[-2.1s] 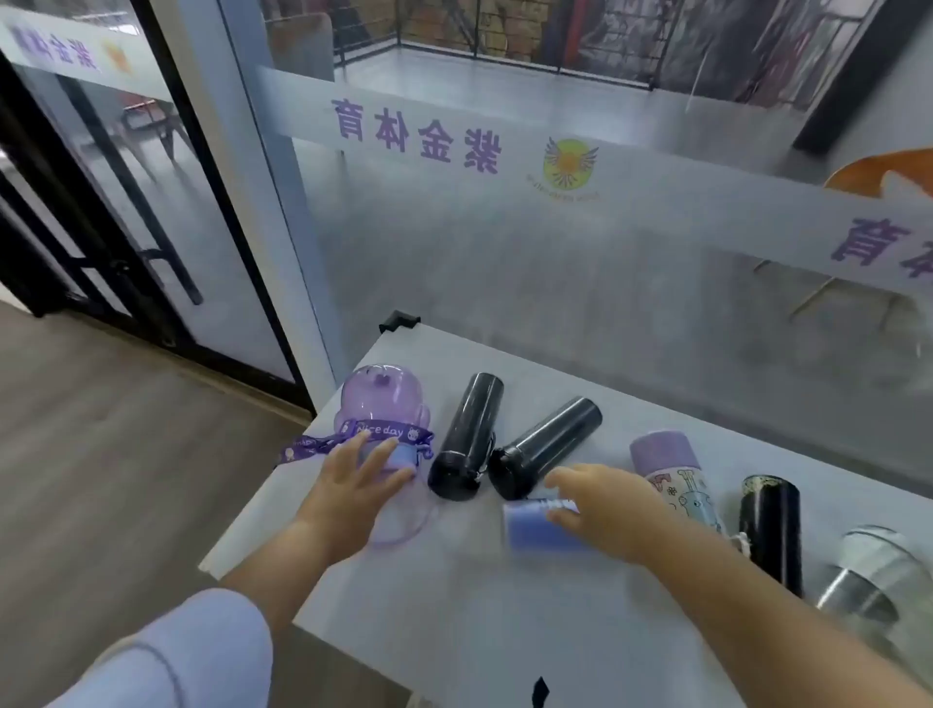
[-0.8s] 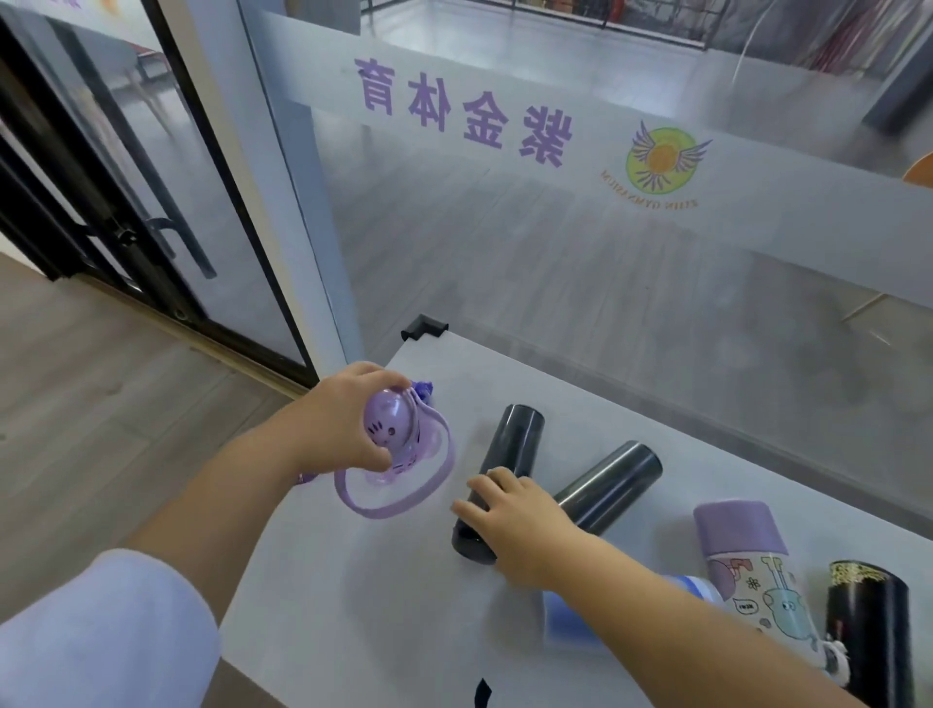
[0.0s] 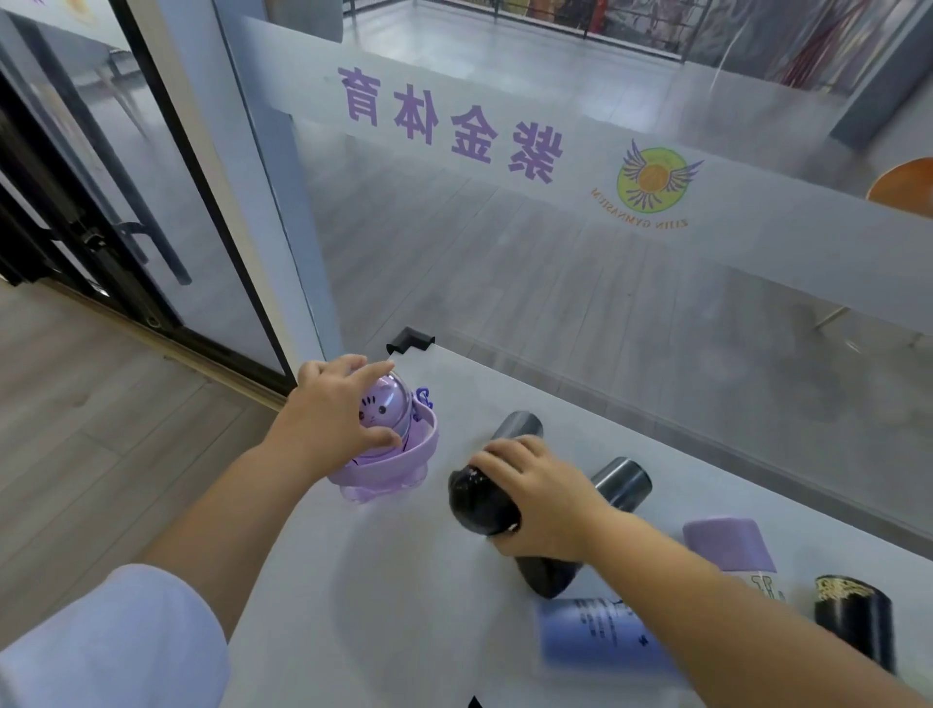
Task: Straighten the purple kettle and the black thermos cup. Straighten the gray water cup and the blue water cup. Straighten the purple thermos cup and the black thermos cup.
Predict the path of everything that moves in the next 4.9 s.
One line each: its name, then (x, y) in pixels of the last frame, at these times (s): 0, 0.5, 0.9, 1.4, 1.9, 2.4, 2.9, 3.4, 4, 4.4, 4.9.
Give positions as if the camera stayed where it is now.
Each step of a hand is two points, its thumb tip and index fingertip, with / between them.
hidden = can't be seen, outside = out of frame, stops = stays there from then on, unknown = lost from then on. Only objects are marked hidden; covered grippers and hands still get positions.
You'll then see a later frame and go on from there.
purple kettle bottle with strap: (386, 438) (390, 429) (392, 429) (361, 426) stops
black tumbler with wrist strap: (493, 474) (537, 400) stops
dark gray tumbler with black lid: (601, 508) (601, 508) (601, 508) (601, 508) (599, 522) (548, 498) (531, 504) (529, 505) (549, 503) stops
blue cup with white lid: (609, 638) (609, 638) (609, 638) (609, 638) (619, 642) (619, 630) (619, 600) (576, 598) (556, 582) stops
purple cartoon thermos: (736, 558) (736, 558) (736, 558) (736, 558) (736, 558) (736, 558) (736, 558) (736, 558) (736, 558) (736, 558) (742, 607)
black thermos with gold trim: (854, 620) (854, 620) (854, 620) (854, 620) (854, 620) (854, 620) (854, 620) (854, 620) (854, 620) (854, 620) (846, 693)
left hand: (404, 435)/(390, 356) (401, 432)/(375, 363) (402, 417)/(382, 363) (534, 540)/(519, 509) (577, 586)/(543, 529) (550, 522)/(535, 442) (545, 519)/(538, 439) (539, 529)/(520, 434) (649, 531)/(628, 483) (844, 686)/(796, 623) outside/(750, 661)
right hand: (494, 537)/(473, 460) (530, 388)/(554, 346) (536, 391)/(555, 359) (630, 486)/(635, 466) (674, 692)/(663, 592) (668, 690)/(664, 597) (639, 647)/(656, 533) (576, 653)/(568, 527) (761, 675)/(761, 590) outside outside

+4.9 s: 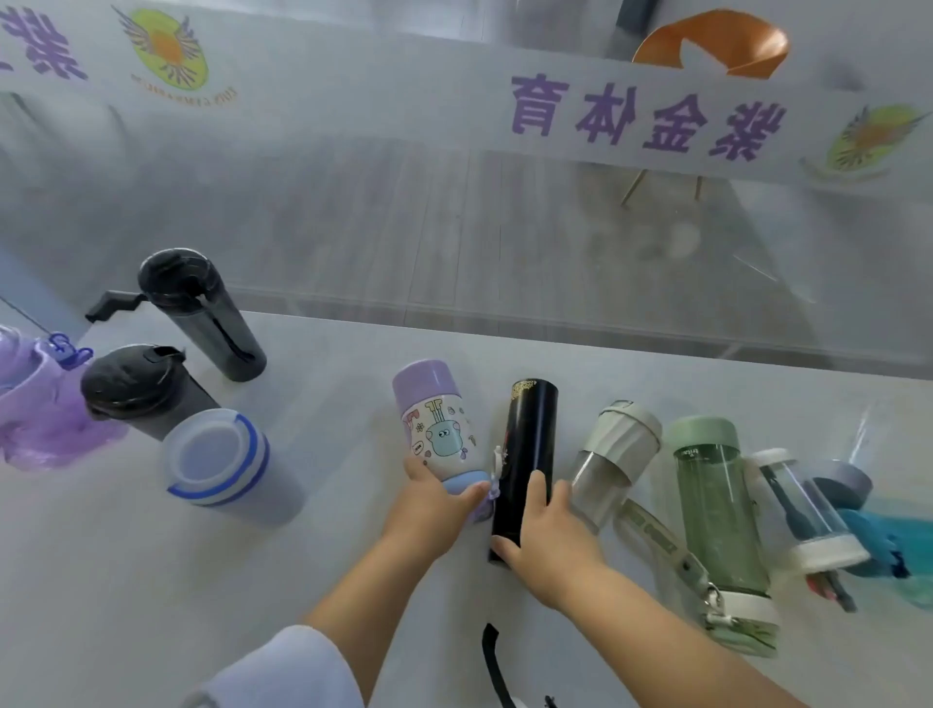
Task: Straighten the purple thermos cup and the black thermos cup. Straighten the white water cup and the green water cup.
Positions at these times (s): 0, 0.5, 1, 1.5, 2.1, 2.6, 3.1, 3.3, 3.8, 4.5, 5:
purple cartoon thermos: (442, 432) (433, 426) (433, 389) (425, 384) (422, 383) (405, 382) stops
black thermos with gold trim: (525, 464) (522, 458) (542, 400) (533, 367) stops
white and clear cup with gray lid: (612, 460) (612, 460) (612, 460) (612, 460) (612, 460) (612, 460) (612, 460) (595, 431) (603, 455) (622, 476) (583, 498)
green bottle with strap: (722, 528) (722, 528) (722, 528) (722, 528) (722, 528) (722, 528) (722, 528) (725, 523) (713, 521) (745, 456) (701, 420)
left hand: (484, 481)/(431, 468) (436, 498)/(399, 446) (427, 399)/(411, 335) (441, 370)/(430, 311) (426, 367)/(416, 320) (424, 445)/(413, 421) (549, 499)/(524, 449) (594, 487)/(549, 439) (619, 498)/(569, 457) (622, 539)/(603, 470) (599, 548)/(587, 474)
right hand: (494, 529)/(538, 466) (506, 534)/(532, 464) (559, 439)/(577, 406) (540, 337)/(550, 294) (530, 342)/(528, 288) (609, 423)/(612, 385) (716, 548)/(746, 511) (719, 573)/(759, 539) (701, 572)/(756, 517) (797, 495)/(808, 443) (724, 415)/(714, 367)

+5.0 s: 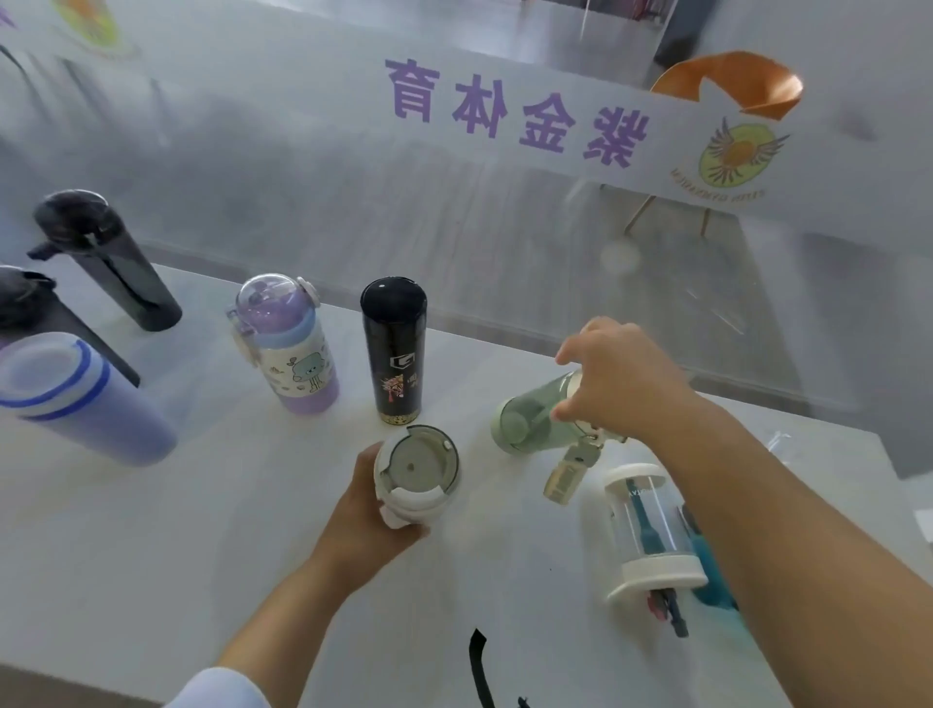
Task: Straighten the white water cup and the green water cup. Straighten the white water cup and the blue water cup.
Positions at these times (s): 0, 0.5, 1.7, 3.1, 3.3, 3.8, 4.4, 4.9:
green bottle with strap: (547, 416) (539, 387) (547, 374) stops
clear straw cup with white lid: (650, 534) (650, 534) (650, 534) (665, 540) (679, 527) (665, 520) stops
teal blue bottle: (711, 572) (711, 572) (711, 572) (767, 589) (762, 566) (816, 577) (809, 582) (806, 583)
left hand: (424, 527)/(407, 446) (446, 508)/(419, 429) (560, 553)/(554, 495) (685, 583)/(666, 514) (701, 574)/(673, 491) (693, 560)/(655, 490) (620, 565)/(616, 499) (690, 455)/(673, 418)
right hand: (549, 407)/(556, 361) (508, 310)/(528, 303) (727, 508)/(733, 476) (771, 615)/(758, 544) (778, 611)/(776, 544) (800, 628)/(819, 562) (848, 639)/(824, 583) (805, 495)/(778, 455)

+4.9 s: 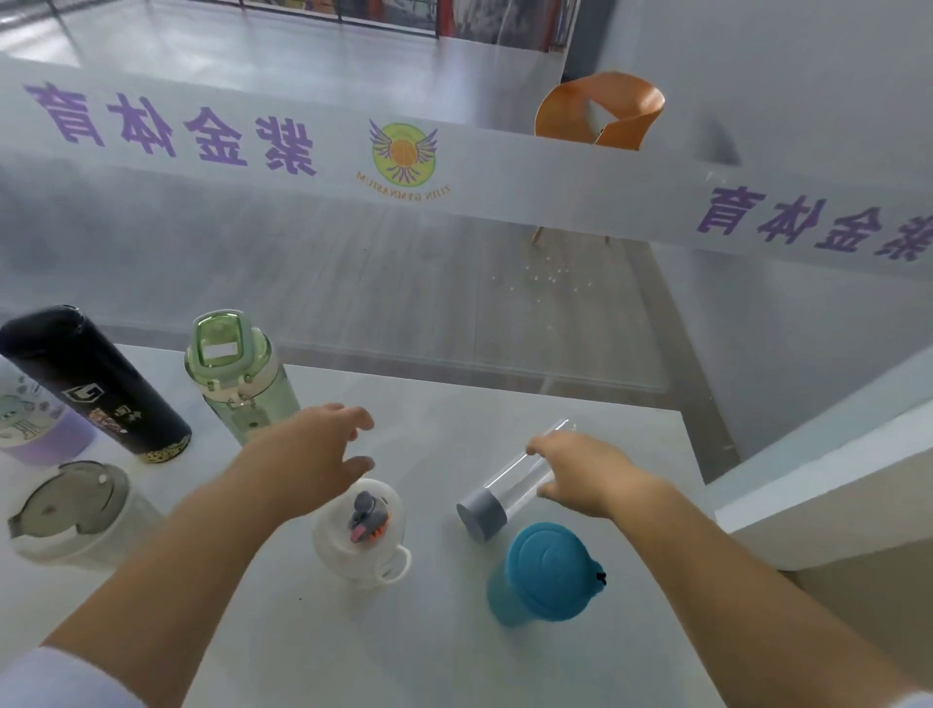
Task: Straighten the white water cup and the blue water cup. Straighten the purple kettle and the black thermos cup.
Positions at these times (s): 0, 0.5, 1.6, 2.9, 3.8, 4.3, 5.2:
clear bottle with gray cap: (513, 485) (517, 482) (542, 421) outside hidden hidden hidden
left hand: (375, 457)/(374, 420) (394, 455)/(392, 421) (377, 463)/(374, 428) outside outside outside outside
right hand: (539, 482)/(527, 444) (532, 492)/(496, 466) (530, 457)/(564, 423) outside outside outside outside

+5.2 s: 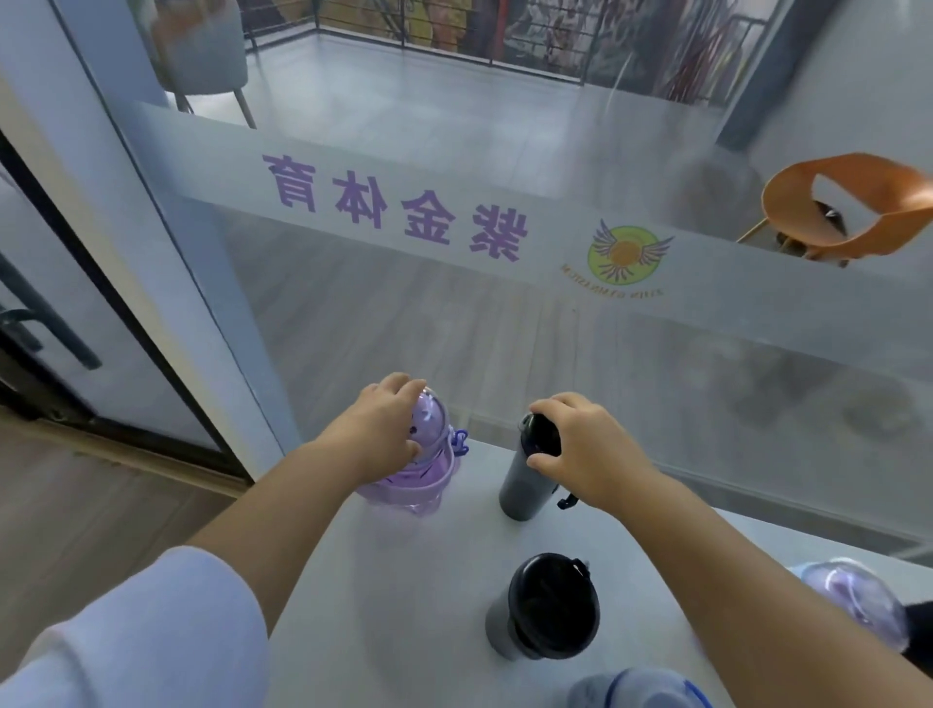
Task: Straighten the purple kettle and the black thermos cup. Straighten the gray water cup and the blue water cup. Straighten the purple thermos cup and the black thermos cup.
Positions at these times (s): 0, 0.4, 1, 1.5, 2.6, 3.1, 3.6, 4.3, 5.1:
purple kettle bottle with strap: (417, 455) (429, 432) (426, 430) (393, 421) stops
black tumbler with wrist strap: (532, 467) (520, 451) (526, 446) stops
dark gray tumbler with black lid: (544, 607) (544, 607) (544, 607) (544, 607) (580, 563) (621, 498) (627, 485) (618, 477) (618, 477)
blue cup with white lid: (641, 691) (641, 691) (641, 691) (641, 691) (670, 627) (699, 529) (705, 511) (710, 495) (710, 495)
purple cartoon thermos: (845, 601) (845, 601) (845, 601) (845, 601) (845, 601) (845, 601) (845, 601) (845, 601) (807, 624)
left hand: (418, 442)/(422, 377) (431, 414)/(432, 354) (441, 412)/(437, 368) (566, 572)/(566, 498) (607, 589)/(620, 515) (648, 504)/(649, 452) (656, 488)/(658, 431) (750, 546)/(731, 507) (895, 677)/(930, 586)
right hand: (531, 452)/(529, 404) (518, 433)/(515, 387) (529, 421)/(532, 375) (649, 561)/(653, 512) (702, 658)/(684, 582) (730, 524)/(712, 476) (733, 504)/(712, 439) (892, 558)/(877, 526) outside

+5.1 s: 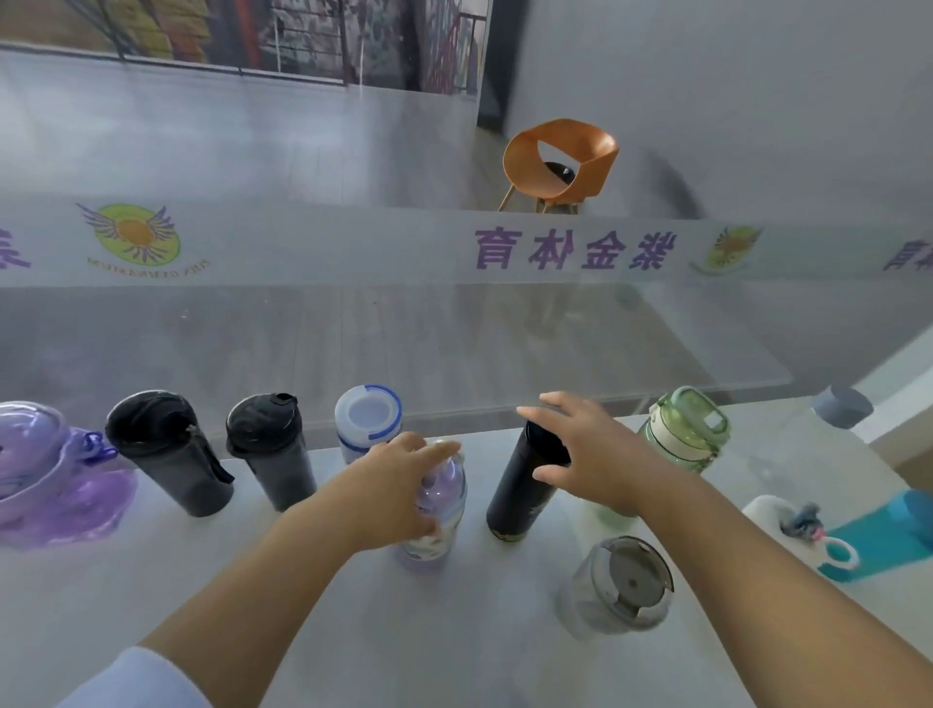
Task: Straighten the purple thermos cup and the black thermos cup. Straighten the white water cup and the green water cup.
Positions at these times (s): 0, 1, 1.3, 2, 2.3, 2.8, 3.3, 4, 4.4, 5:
purple cartoon thermos: (436, 504) (477, 443) (476, 439) (477, 437) (470, 432) stops
black thermos with gold trim: (526, 479) (546, 432) (547, 429) (560, 422) stops
white and clear cup with gray lid: (618, 587) (618, 587) (618, 587) (618, 587) (618, 587) (628, 574) (610, 569) (594, 515) (612, 466) (617, 431)
green bottle with strap: (674, 442) (674, 442) (674, 442) (674, 442) (674, 442) (674, 442) (674, 442) (672, 452) (701, 422) (711, 405)
left hand: (445, 518)/(469, 436) (501, 428)/(491, 371) (502, 426)/(490, 369) (522, 415)/(502, 381) (558, 455)/(538, 426) (699, 608)/(666, 523) (683, 610)/(652, 528) (650, 532)/(622, 465) (666, 465)/(633, 420) (666, 429)/(635, 389)
right hand: (534, 466)/(516, 401) (552, 414)/(544, 361) (558, 408)/(549, 365) (580, 382)/(570, 342) (663, 401)/(654, 375) (789, 503)/(776, 478) (776, 486)/(758, 438) (708, 435)/(685, 368) (732, 402)/(711, 345) (742, 383)/(720, 330)

